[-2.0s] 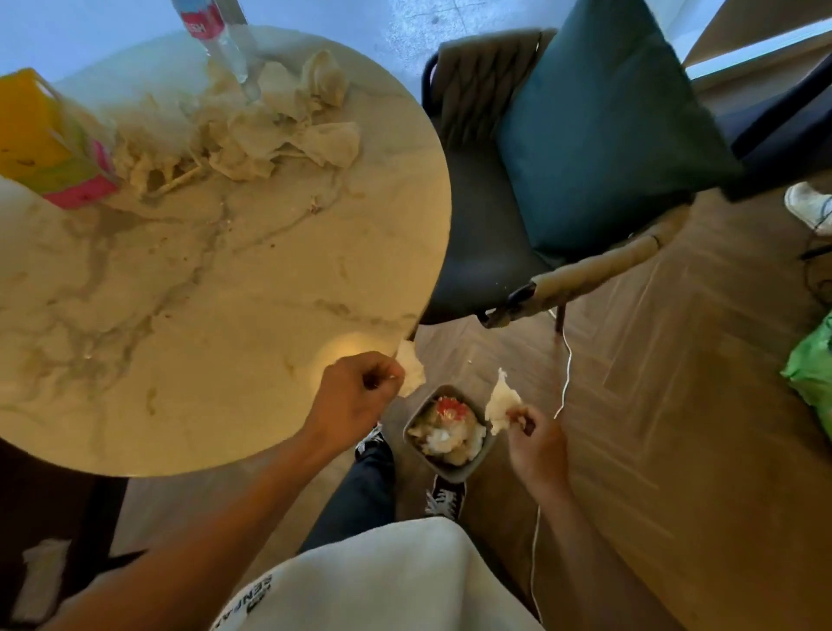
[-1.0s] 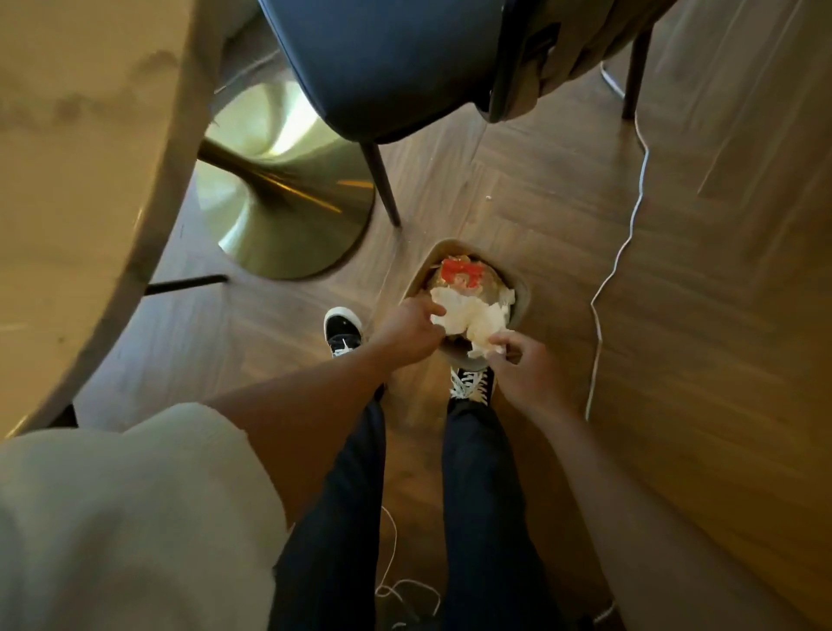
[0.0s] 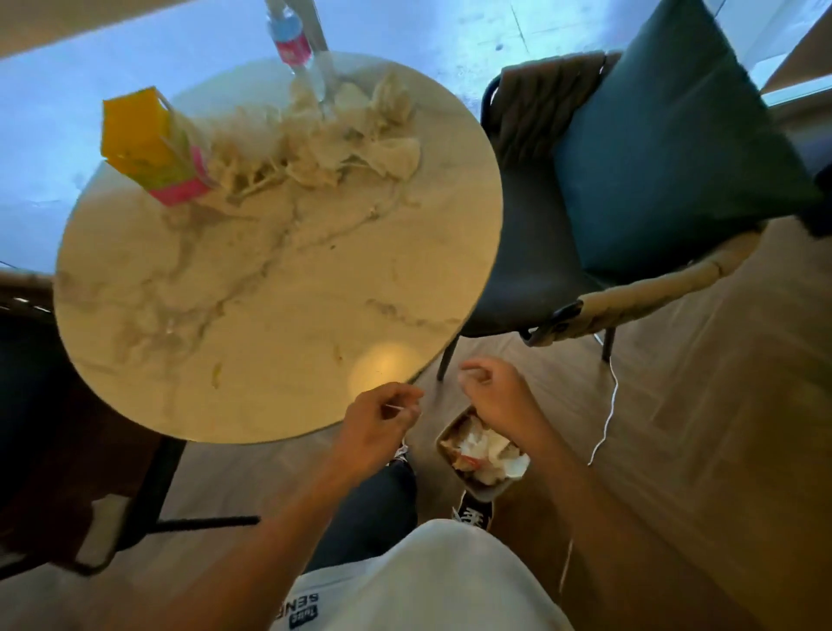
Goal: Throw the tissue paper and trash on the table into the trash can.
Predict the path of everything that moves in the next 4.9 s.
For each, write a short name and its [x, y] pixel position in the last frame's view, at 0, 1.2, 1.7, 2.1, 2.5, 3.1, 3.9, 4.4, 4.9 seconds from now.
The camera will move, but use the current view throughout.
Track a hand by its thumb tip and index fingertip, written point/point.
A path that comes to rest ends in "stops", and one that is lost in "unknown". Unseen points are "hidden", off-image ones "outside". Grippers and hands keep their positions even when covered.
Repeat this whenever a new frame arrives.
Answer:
tiny paper scrap: [374, 211] [326, 234] [315, 238] [325, 237] [398, 318] [482, 440] hidden hidden [347, 496]
small torn tissue strip: hidden hidden [399, 162] [384, 215] [470, 330] [519, 469] hidden hidden hidden
left hand: [415, 408]/[427, 398] [314, 228]/[311, 217] [304, 229]/[301, 221] [315, 231]/[314, 225] [388, 312]/[387, 311] [465, 442]/[479, 441] [474, 483]/[477, 467] [437, 470]/[444, 462] [312, 440]/[323, 428]
right hand: [463, 375]/[456, 362] [327, 234]/[317, 233] [394, 164]/[400, 159] [403, 220]/[399, 215] [492, 339]/[478, 327] [523, 497]/[526, 475] [498, 488]/[498, 478] [503, 462]/[500, 447] [419, 412]/[415, 395]

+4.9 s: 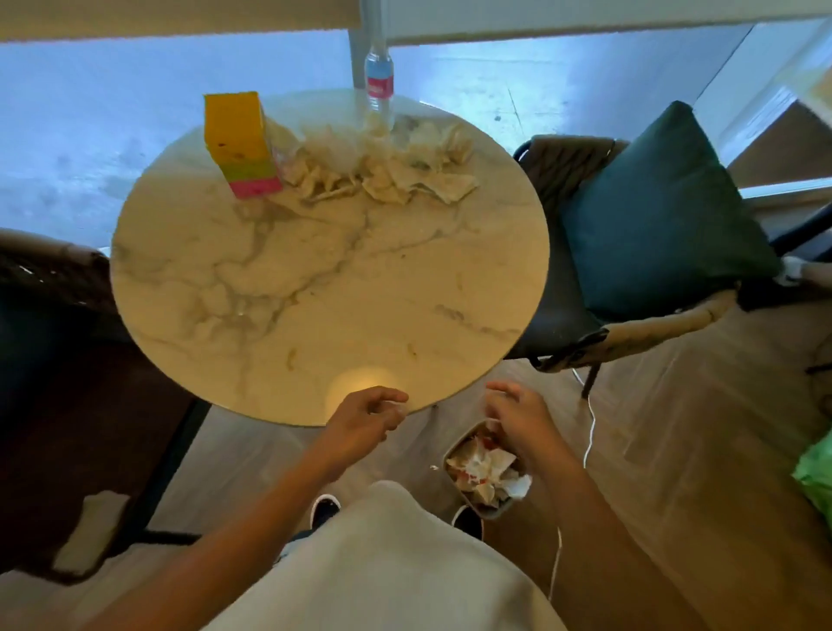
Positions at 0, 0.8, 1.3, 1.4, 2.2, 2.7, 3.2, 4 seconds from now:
flat folded tissue: [450, 186] [450, 186] [435, 175] [424, 180] [367, 194] [337, 228] [304, 318] [497, 454]
wide crumpled tissue: [404, 173] [404, 173] [404, 173] [404, 173] [383, 170] [396, 190] [440, 308] [534, 473]
left hand: [401, 415]/[410, 405] [307, 297]/[316, 290] [364, 213]/[368, 206] [374, 205]/[377, 197] [366, 196]/[368, 185] [329, 234]/[332, 235] [285, 328]/[303, 313] [483, 461]/[496, 457]
right hand: [487, 399]/[480, 386] [418, 252]/[420, 247] [436, 201]/[434, 198] [430, 197]/[427, 198] [377, 165]/[393, 136] [404, 168]/[399, 168] [443, 309]/[434, 298] [552, 478]/[548, 459]

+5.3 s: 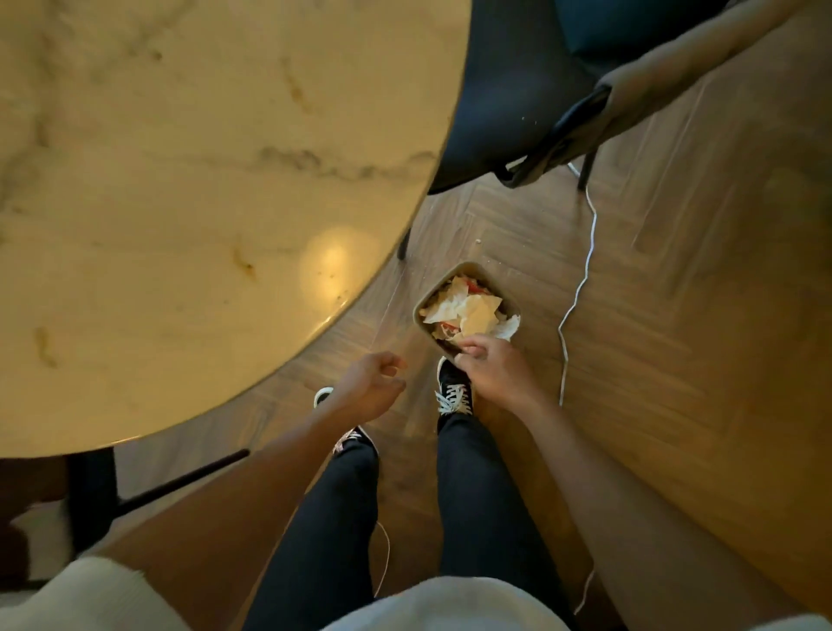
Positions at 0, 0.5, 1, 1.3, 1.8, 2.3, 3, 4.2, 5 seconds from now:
small crumpled tissue wad: outside outside outside outside outside outside outside [415, 426] hidden
ragged white tissue: outside outside outside outside outside outside outside [547, 394] [502, 336]
left hand: [403, 378]/[407, 361] [217, 479]/[235, 451] outside outside outside outside outside [398, 452]/[426, 423] [445, 369]/[445, 353]
right hand: [460, 355]/[457, 338] [370, 376]/[377, 353] [117, 206]/[141, 188] [71, 46]/[87, 40] outside outside outside [549, 421]/[538, 397] [507, 357]/[500, 338]

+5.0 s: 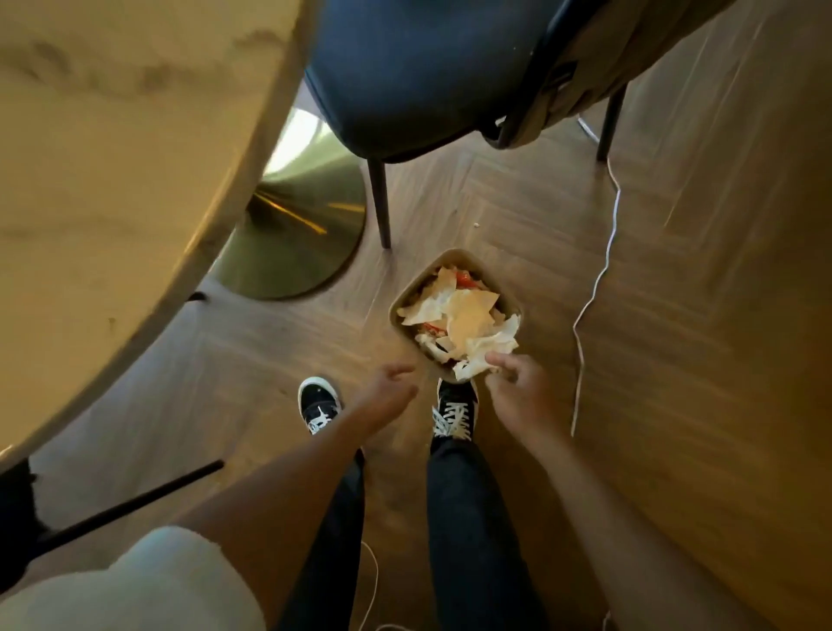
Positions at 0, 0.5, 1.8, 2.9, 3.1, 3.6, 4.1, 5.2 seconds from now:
long crumpled tissue: outside outside outside outside hidden hidden [194, 540] [517, 397]
left hand: [413, 390]/[416, 368] [345, 428]/[357, 404] unknown
right hand: [491, 376]/[483, 351] [437, 391]/[436, 366] outside outside unknown

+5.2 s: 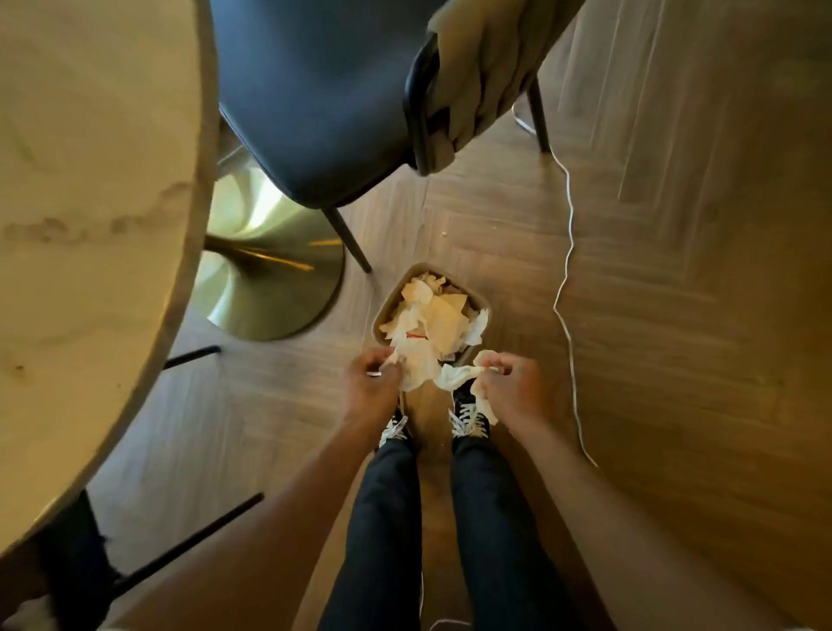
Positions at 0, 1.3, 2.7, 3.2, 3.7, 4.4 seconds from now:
crumpled white tissue: [413, 362] [415, 330] hidden hidden hidden hidden
long crumpled tissue: [471, 384] [440, 339] hidden hidden hidden hidden
left hand: [398, 364]/[404, 353] [419, 355]/[420, 345] outside outside outside outside
right hand: [487, 378]/[473, 361] [450, 364]/[453, 355] outside outside outside outside

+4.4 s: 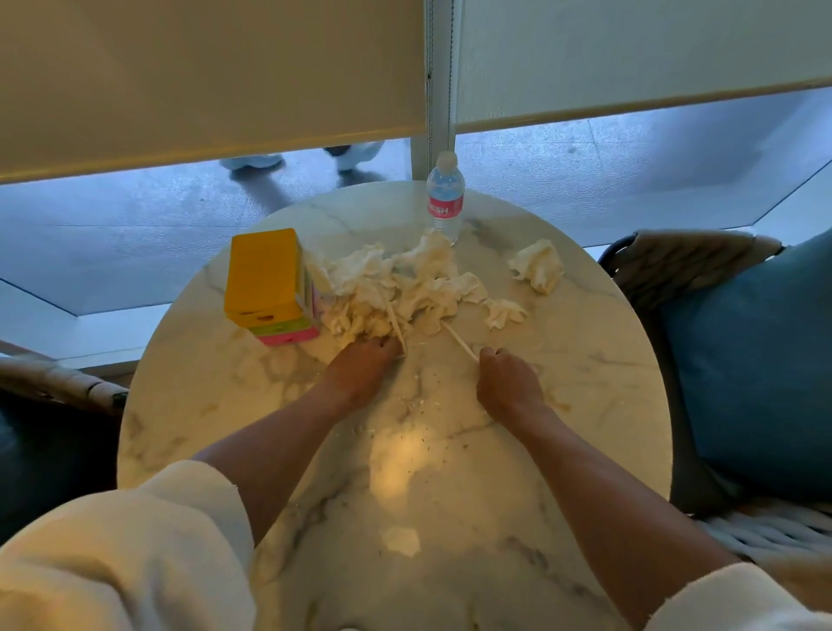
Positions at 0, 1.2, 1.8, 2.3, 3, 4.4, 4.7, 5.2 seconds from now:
bent white straw: [398, 336] outside outside outside outside stops
straight white straw: [462, 342] outside outside outside hidden outside stops
left hand: [382, 359]/[396, 342] outside outside outside outside outside outside outside
right hand: [495, 366]/[485, 357] outside outside outside outside outside outside outside

